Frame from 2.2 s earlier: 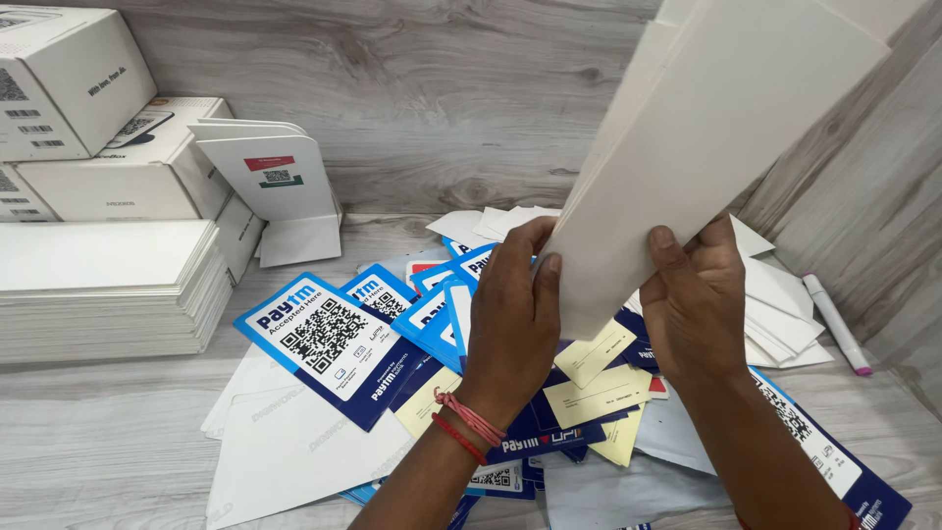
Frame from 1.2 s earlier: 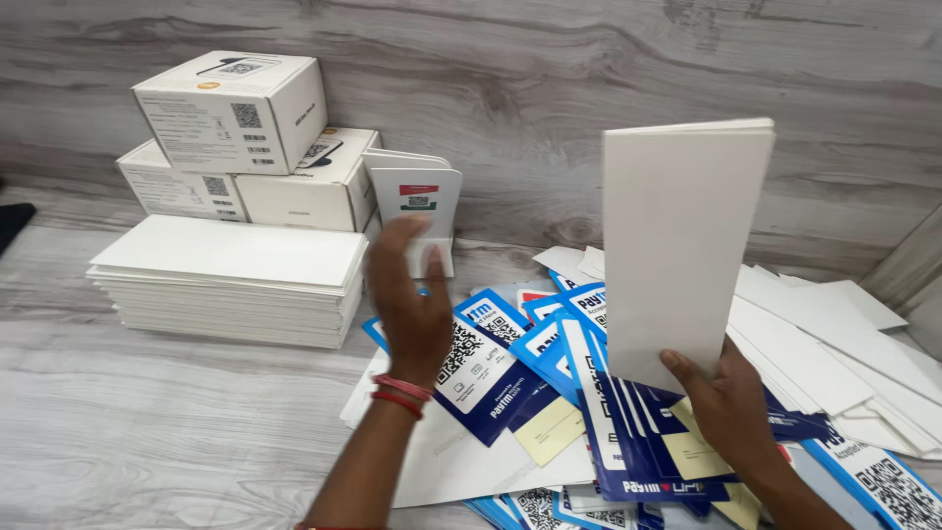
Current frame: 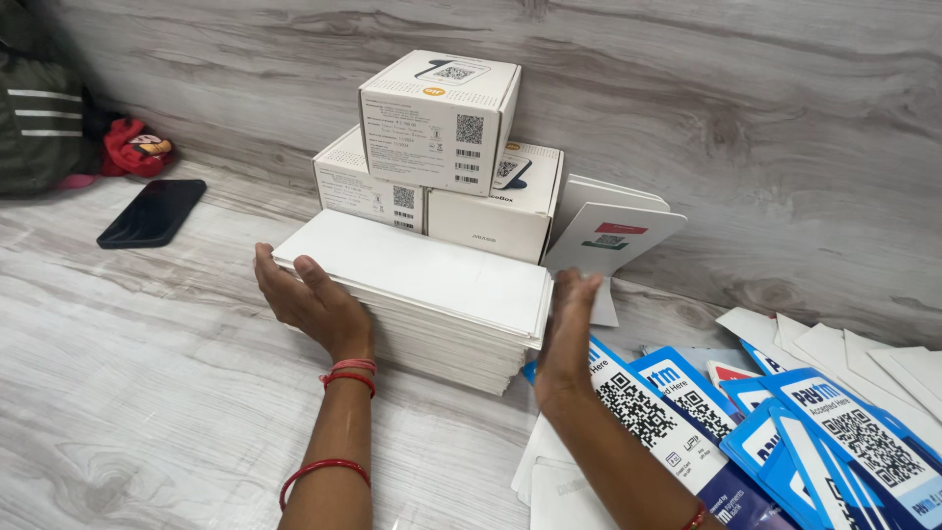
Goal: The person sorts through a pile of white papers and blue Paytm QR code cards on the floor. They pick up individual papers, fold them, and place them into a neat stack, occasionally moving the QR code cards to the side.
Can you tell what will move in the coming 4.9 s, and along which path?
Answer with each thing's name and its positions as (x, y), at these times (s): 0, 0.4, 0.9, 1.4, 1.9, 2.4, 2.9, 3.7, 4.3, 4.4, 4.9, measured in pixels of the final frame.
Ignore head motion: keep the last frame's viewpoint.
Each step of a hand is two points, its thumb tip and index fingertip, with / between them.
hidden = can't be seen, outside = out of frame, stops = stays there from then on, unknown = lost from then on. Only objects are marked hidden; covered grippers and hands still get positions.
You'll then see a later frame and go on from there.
bunch of long white cards: (417, 275) (411, 268) (395, 257) stops
bunch of long white cards: hidden hidden hidden hidden hidden hidden outside outside (849, 432) (854, 429) outside
bunch of blue Paytm QR cards: (868, 464) (868, 464) (868, 464) (868, 464) (844, 474) (833, 477) (774, 478) (807, 489) stops
left hand: (298, 260)/(260, 247) (321, 260)/(254, 254) (518, 330)/(467, 260) outside outside outside outside outside outside outside/(937, 470) outside
right hand: (592, 281)/(566, 271) (550, 272)/(545, 279) (691, 305)/(662, 295) outside outside outside outside outside outside outside outside

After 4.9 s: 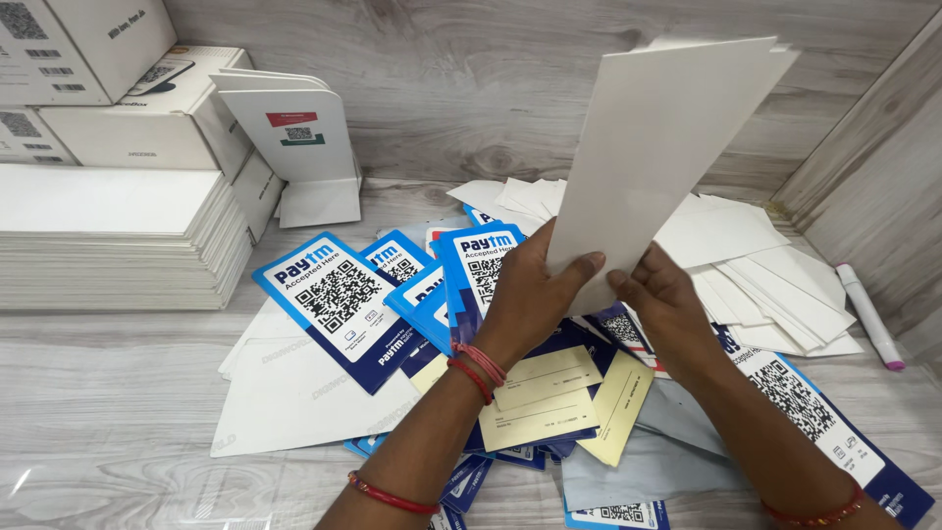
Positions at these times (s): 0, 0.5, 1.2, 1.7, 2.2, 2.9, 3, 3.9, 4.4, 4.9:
bunch of long white cards: (655, 162) (558, 170) (266, 148) (109, 196) (125, 207) stops
bunch of long white cards: hidden hidden hidden hidden hidden (627, 265) (627, 265) (632, 263) (546, 273) (551, 280)
left hand: (596, 256)/(588, 236) (504, 247)/(526, 249) (504, 257)/(497, 241) (509, 255)/(530, 260) (512, 254)/(530, 260) (519, 264)/(537, 274) (519, 264)/(539, 276) (595, 266)/(560, 250) (571, 278)/(554, 280) (526, 266)/(560, 272)
right hand: (612, 275)/(602, 252) (579, 297)/(581, 274) (316, 225)/(322, 205) (83, 250)/(105, 194) (280, 221)/(301, 168) (695, 276)/(738, 243) (699, 280)/(739, 245) (629, 284)/(630, 253) (638, 305)/(648, 246) (634, 331)/(652, 252)

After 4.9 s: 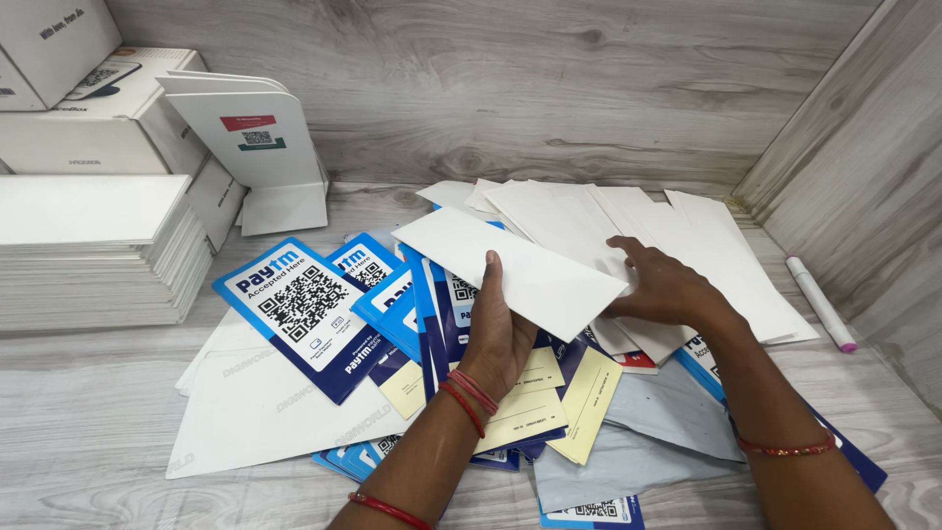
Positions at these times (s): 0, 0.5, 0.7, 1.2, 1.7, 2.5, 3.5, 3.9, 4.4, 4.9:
bunch of long white cards: (512, 271) (546, 269) (543, 260) (537, 279) (530, 275) (600, 122) (249, 158) (66, 203) (79, 195) (78, 205)
left hand: (491, 258)/(525, 264) (542, 267)/(549, 271) (540, 255)/(555, 266) (542, 278)/(544, 275) (541, 278)/(539, 273) (540, 227)/(526, 194) (435, 241)/(443, 232) (471, 233)/(485, 227) (453, 249)/(462, 240) (529, 283)/(523, 263)
right hand: (599, 320)/(615, 243) (637, 268)/(646, 227) (606, 276)/(608, 234) (596, 249)/(593, 242) (729, 183)/(713, 163) (591, 227)/(581, 201) (286, 219)/(288, 196) (30, 276)/(19, 196) (34, 257)/(73, 195) (558, 226)/(587, 203)

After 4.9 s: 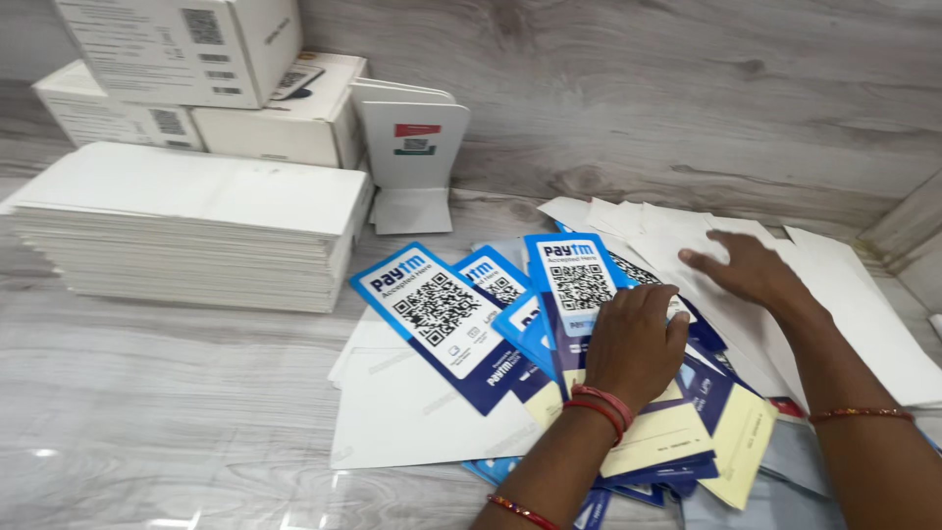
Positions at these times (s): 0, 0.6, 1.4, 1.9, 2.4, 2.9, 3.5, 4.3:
bunch of long white cards: (692, 258) (692, 258) (734, 293) (704, 286) (653, 301) (648, 300) (650, 303) (596, 246)
bunch of blue Paytm QR cards: (593, 327) (587, 323) (502, 339) stops
left hand: (687, 314)/(674, 293) (720, 359)/(695, 322) (813, 397)/(782, 334) (779, 372)/(729, 330) (654, 314)/(615, 266) (661, 321)/(630, 278) (628, 263)/(560, 230) (579, 216)/(555, 198)
right hand: (682, 256)/(709, 235) (861, 317)/(916, 311) (821, 317)/(858, 310) (764, 306)/(790, 284) (710, 329)/(739, 284) (776, 295)/(790, 272) (666, 313)/(672, 300) (717, 302)/(741, 273)

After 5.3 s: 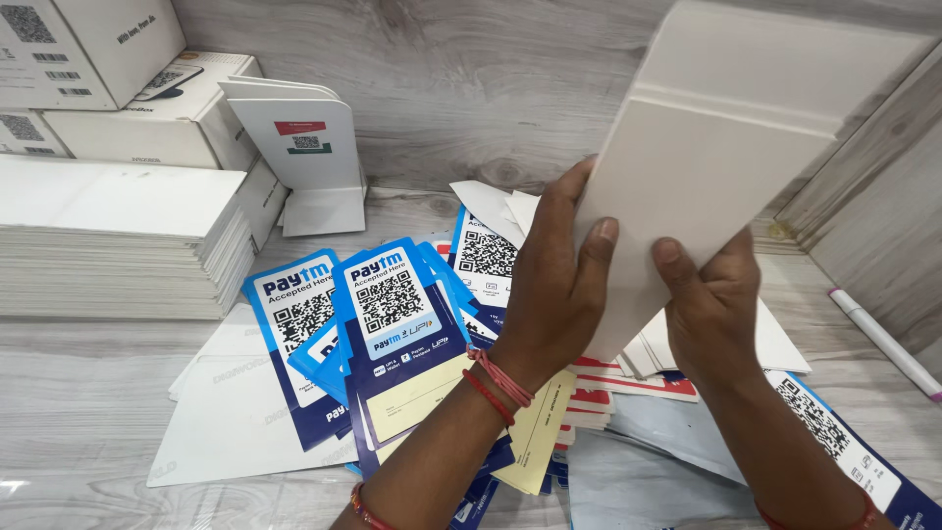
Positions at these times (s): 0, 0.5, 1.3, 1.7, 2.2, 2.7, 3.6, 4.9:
bunch of long white cards: (714, 162) (579, 195) outside outside outside outside (61, 187) (101, 189)
bunch of long white cards: hidden hidden (594, 268) (594, 268) (594, 268) (594, 268) (594, 268) (619, 277)
left hand: (609, 222)/(592, 167) (505, 245)/(526, 264) (495, 263)/(517, 268) (506, 257)/(522, 259) (530, 260)/(537, 255) (40, 219)/(4, 170) outside (631, 285)/(598, 255)
right hand: (661, 244)/(682, 202) (547, 318)/(555, 298) (342, 305)/(325, 274) (205, 206)/(202, 179) (181, 251)/(239, 205) (203, 134)/(250, 123) (160, 152)/(235, 160) (636, 314)/(668, 280)

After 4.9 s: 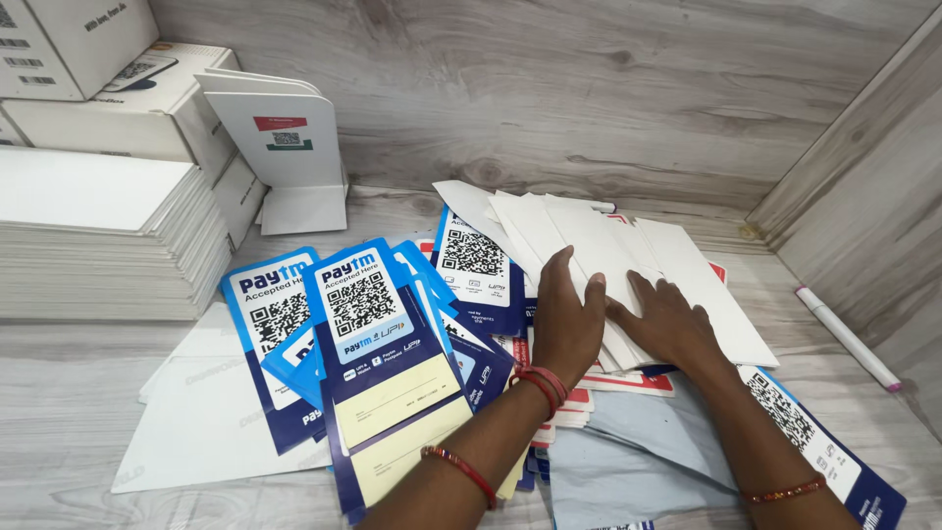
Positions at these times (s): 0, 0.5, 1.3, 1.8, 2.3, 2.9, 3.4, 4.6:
bunch of long white cards: (589, 272) (571, 269) (585, 264) (582, 211) (646, 137) (615, 172) (25, 72) outside
left hand: (598, 277)/(567, 249) (550, 266)/(522, 246) (552, 260)/(535, 251) (556, 266)/(514, 238) (576, 268)/(562, 237) (535, 249)/(544, 241) (92, 126)/(3, 130) (49, 188)/outside
right hand: (605, 307)/(635, 274) (558, 337)/(571, 279) (636, 272)/(619, 259) (638, 276)/(620, 242) (668, 232)/(656, 234) (579, 283)/(590, 254) (348, 215)/(374, 196) (219, 297)/(193, 237)

